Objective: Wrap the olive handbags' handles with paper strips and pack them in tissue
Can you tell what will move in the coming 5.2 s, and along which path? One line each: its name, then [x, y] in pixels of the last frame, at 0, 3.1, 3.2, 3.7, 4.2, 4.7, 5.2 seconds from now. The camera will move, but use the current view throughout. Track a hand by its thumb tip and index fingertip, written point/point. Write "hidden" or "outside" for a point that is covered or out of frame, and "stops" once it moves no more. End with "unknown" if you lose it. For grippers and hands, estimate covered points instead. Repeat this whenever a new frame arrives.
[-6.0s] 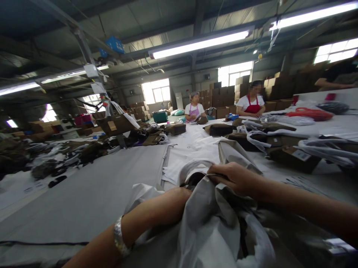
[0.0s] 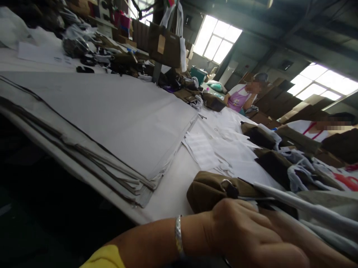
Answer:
olive handbag with white-wrapped handles: [241, 212] hidden [219, 198] [219, 196] [219, 195] [247, 228] [247, 228]
crumpled grey tissue paper sheet: hidden hidden hidden hidden [285, 154] [325, 229] outside

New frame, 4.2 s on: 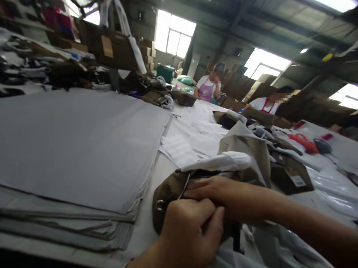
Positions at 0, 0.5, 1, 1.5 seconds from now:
olive handbag with white-wrapped handles: [199, 208] [229, 237] [229, 237] [232, 239]
crumpled grey tissue paper sheet: [243, 153] [289, 206] [332, 215] [249, 192]
left hand: [220, 212]/[211, 230] [287, 236]/[307, 210] [274, 217]/[299, 174] [247, 224]/[285, 205]
right hand: [214, 204]/[191, 202] [296, 188]/[266, 175] outside/[347, 212] [244, 222]/[233, 206]

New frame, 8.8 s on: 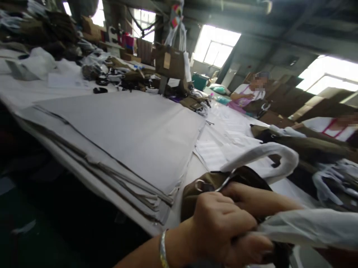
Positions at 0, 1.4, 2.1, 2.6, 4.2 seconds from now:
olive handbag with white-wrapped handles: [238, 212] [259, 220] [271, 221] [277, 227] hidden
left hand: [276, 248]/[249, 238] [218, 156]/[197, 158] [314, 192]/[325, 173] outside/[302, 219] unknown
right hand: [216, 209]/[211, 205] outside/[335, 235] [353, 245]/outside outside/[330, 232] [239, 195]/[239, 194]

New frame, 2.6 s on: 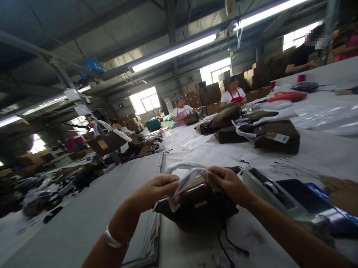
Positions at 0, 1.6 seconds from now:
right hand: [206, 174]/[206, 181] [205, 192]/[206, 190]

